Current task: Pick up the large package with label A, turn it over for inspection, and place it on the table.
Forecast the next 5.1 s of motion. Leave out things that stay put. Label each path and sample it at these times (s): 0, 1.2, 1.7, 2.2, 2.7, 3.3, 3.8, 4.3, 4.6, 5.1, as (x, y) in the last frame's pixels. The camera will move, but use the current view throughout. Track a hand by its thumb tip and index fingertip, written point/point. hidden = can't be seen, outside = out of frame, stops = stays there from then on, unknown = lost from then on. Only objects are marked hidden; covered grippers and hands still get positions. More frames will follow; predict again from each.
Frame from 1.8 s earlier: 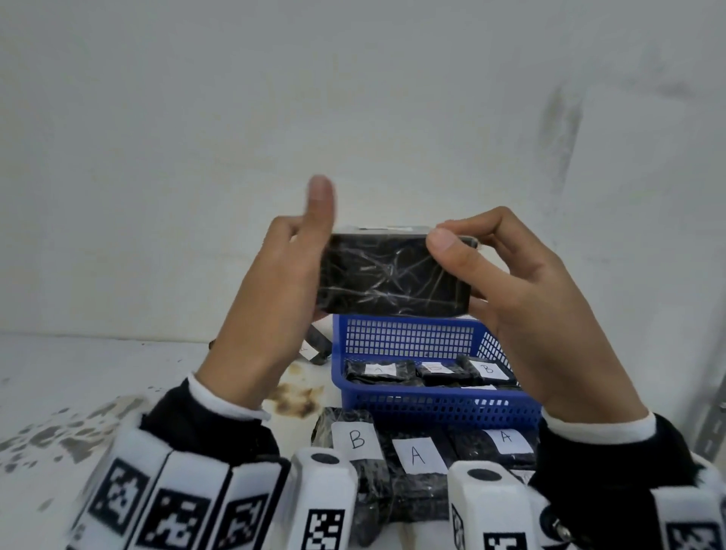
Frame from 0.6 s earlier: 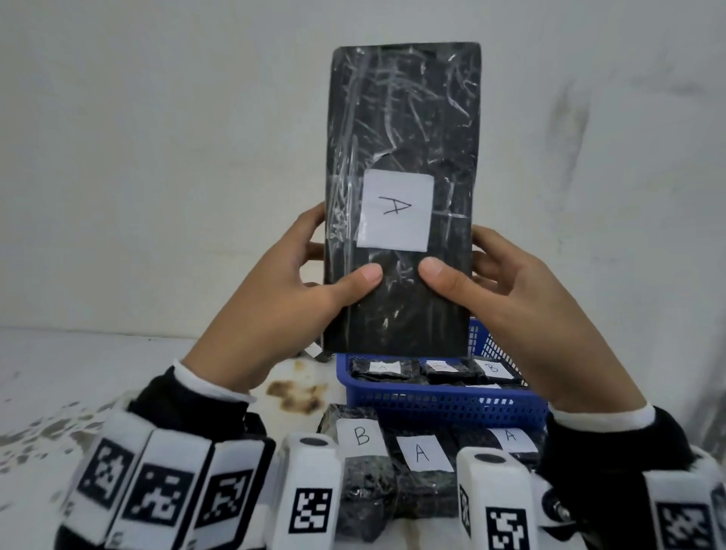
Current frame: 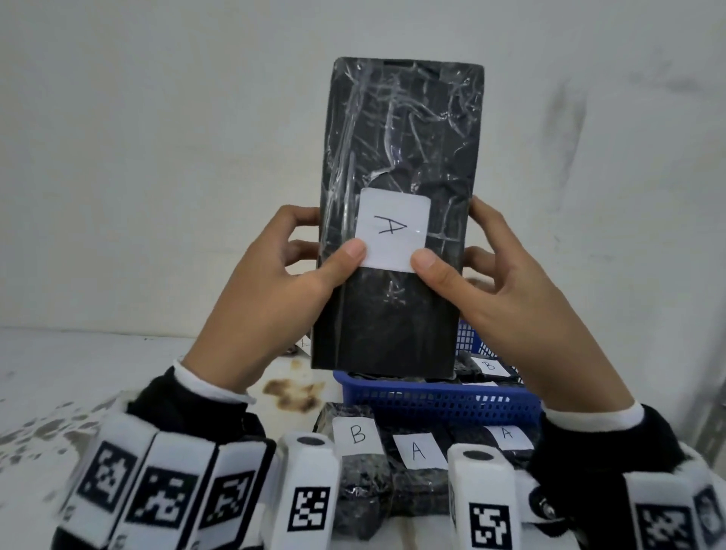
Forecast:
large black wrapped box with label A: (398, 218) (404, 276) (385, 289) (383, 308) (386, 286) (375, 287) (342, 246) (426, 252) (504, 370) (518, 548)
left hand: (371, 235)/(348, 221) (387, 250)/(362, 191) (362, 230)/(348, 216) (382, 236)/(349, 225) (381, 211)/(349, 180) (350, 217)/(351, 211) (327, 210)/(279, 183) (366, 212)/(342, 231) (456, 358)/(425, 402) outside
right hand: (425, 253)/(447, 177) (417, 244)/(427, 215) (421, 243)/(445, 191) (422, 247)/(443, 209) (436, 227)/(431, 197) (419, 232)/(423, 223) (408, 265)/(447, 171) (534, 322)/(554, 258) (637, 399)/(612, 388) outside

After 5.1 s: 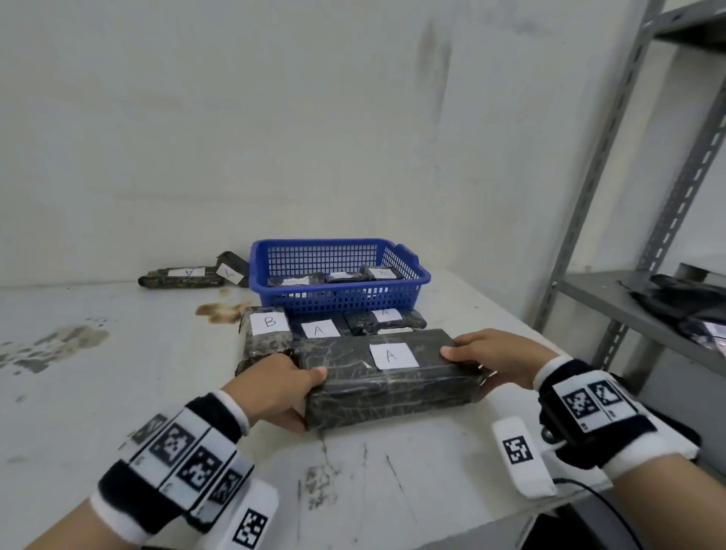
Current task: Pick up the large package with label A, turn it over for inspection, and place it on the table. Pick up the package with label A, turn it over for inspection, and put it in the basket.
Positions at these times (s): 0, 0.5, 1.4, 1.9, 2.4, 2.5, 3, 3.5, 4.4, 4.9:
large black wrapped box with label A: (388, 378) (382, 380) (365, 388) stops
small black package with label A: (233, 269) (233, 269) (233, 269) (233, 269) (219, 264) (217, 265) (196, 238) (258, 207) (267, 192) (258, 198)
left hand: (328, 367)/(313, 395) (322, 374)/(306, 396) (153, 311)/(161, 320) (132, 319)/(139, 325) (121, 331)/(132, 335) (123, 331)/(133, 336) (135, 299)/(148, 306) (237, 204)/(240, 181) (256, 197)/(255, 179) (245, 180)/(245, 183)
right hand: (442, 353)/(440, 365) (431, 358)/(435, 366) (257, 274)/(255, 280) (220, 260)/(231, 265) (221, 268)/(230, 267) (216, 267)/(224, 268) (179, 232)/(194, 231) (267, 200)/(268, 184) (277, 202)/(274, 169) (269, 189)/(267, 181)

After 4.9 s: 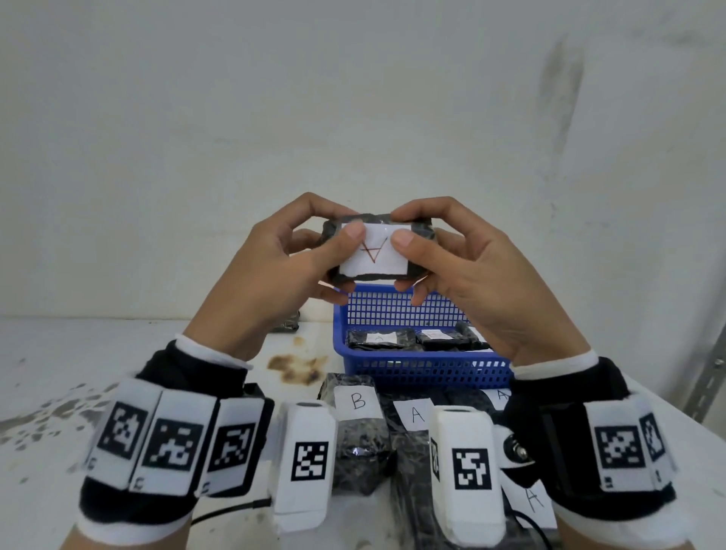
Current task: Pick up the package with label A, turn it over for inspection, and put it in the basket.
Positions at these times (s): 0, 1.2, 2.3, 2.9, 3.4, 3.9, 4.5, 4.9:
left hand: (364, 224)/(361, 228) (359, 274)/(378, 242) (361, 246)/(372, 230) (366, 234)/(374, 221) (355, 226)/(359, 222) (360, 218)/(362, 229) (355, 234)/(360, 227) (377, 246)/(365, 219)
right hand: (394, 236)/(391, 224) (394, 229)/(380, 230) (394, 244)/(388, 203) (405, 225)/(385, 216) (401, 232)/(390, 213) (390, 236)/(377, 224) (390, 245)/(384, 213) (396, 242)/(390, 212)

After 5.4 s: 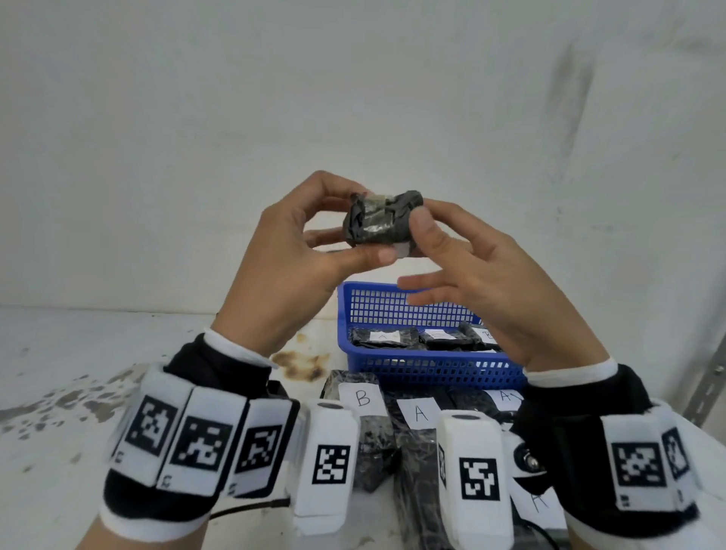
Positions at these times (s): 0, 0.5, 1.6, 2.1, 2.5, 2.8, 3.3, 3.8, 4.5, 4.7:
small black package with label A: (382, 219) (401, 226) (391, 248) (388, 246) (393, 259) (397, 266) (390, 254) (390, 244) (409, 250) (427, 246)
left hand: (407, 261)/(374, 209) (395, 238)/(401, 201) (377, 229)/(386, 237) (381, 242)/(372, 204) (379, 230)/(378, 218) (386, 232)/(381, 231) (378, 214)/(393, 220) (377, 233)/(386, 220) (369, 228)/(377, 247) (337, 230)/(337, 242)
right hand: (417, 221)/(390, 208) (405, 242)/(401, 203) (415, 262)/(400, 241) (400, 260)/(405, 183) (396, 250)/(392, 204) (398, 240)/(396, 222) (402, 234)/(409, 211) (401, 241)/(391, 218) (426, 258)/(426, 241) (444, 246)/(445, 245)

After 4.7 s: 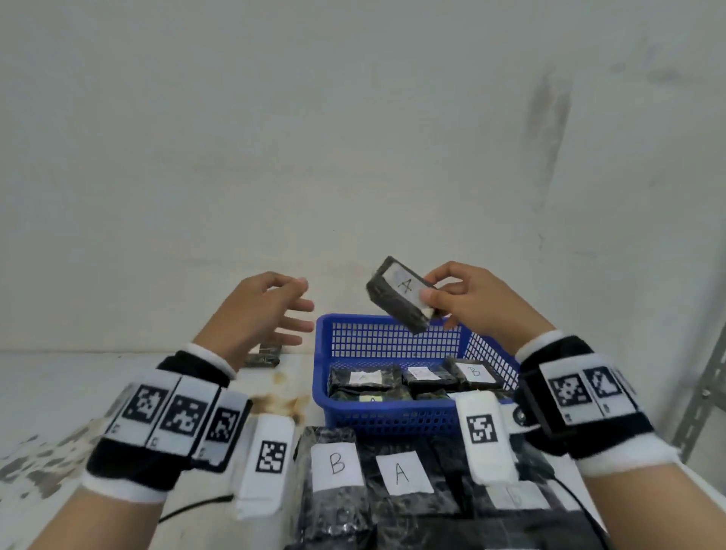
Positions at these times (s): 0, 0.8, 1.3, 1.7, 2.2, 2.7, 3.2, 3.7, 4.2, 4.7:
small black package with label A: (403, 295) (416, 352) (414, 362) stops
long dark greenish package with label A: (260, 356) (260, 356) (260, 356) (260, 356) (260, 356) (236, 353) (238, 336) (281, 278) (367, 295) (370, 300)
left hand: (306, 280)/(308, 290) (325, 341)/(319, 334) (325, 340)/(320, 334) (278, 335)/(276, 349) (173, 367)/(183, 373) (167, 384)/(173, 389) (163, 390)/(169, 398) (214, 283)/(224, 271) (290, 293)/(301, 273) (329, 302)/(320, 282)
right hand: (422, 291)/(423, 289) (426, 349)/(419, 344) (428, 355)/(419, 356) (412, 317)/(410, 318) (247, 323)/(249, 326) (255, 351)/(280, 340) (259, 345)/(265, 347) (332, 274)/(329, 252) (432, 302)/(432, 250) (414, 299)/(430, 252)

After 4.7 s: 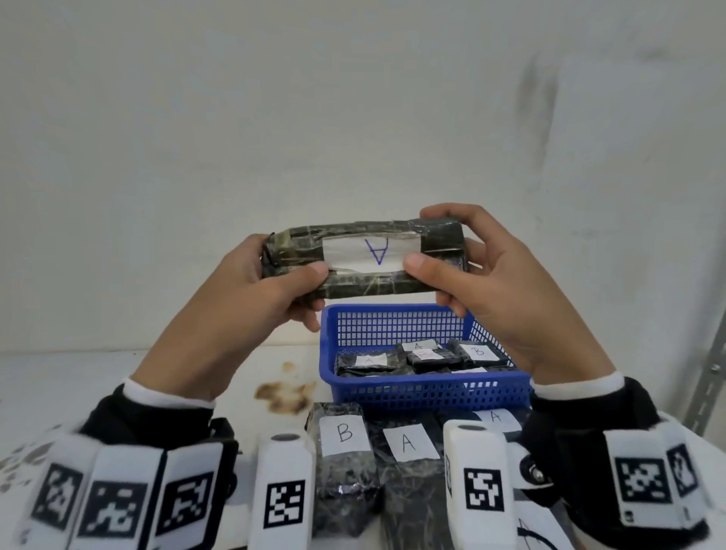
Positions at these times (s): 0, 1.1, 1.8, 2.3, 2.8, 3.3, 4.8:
long dark greenish package with label A: (364, 259) (352, 259) (359, 261) (360, 262) (351, 236) (356, 244) (386, 240)
left hand: (328, 266)/(319, 252) (333, 230)/(297, 240) (318, 216)/(305, 248) (362, 243)/(306, 247) (334, 234)/(297, 219) (307, 215)/(311, 230) (328, 233)/(325, 225)
right hand: (407, 259)/(419, 216) (377, 246)/(400, 231) (414, 217)/(409, 236) (376, 256)/(404, 235) (414, 228)/(419, 182) (430, 222)/(413, 210) (418, 229)/(443, 173)

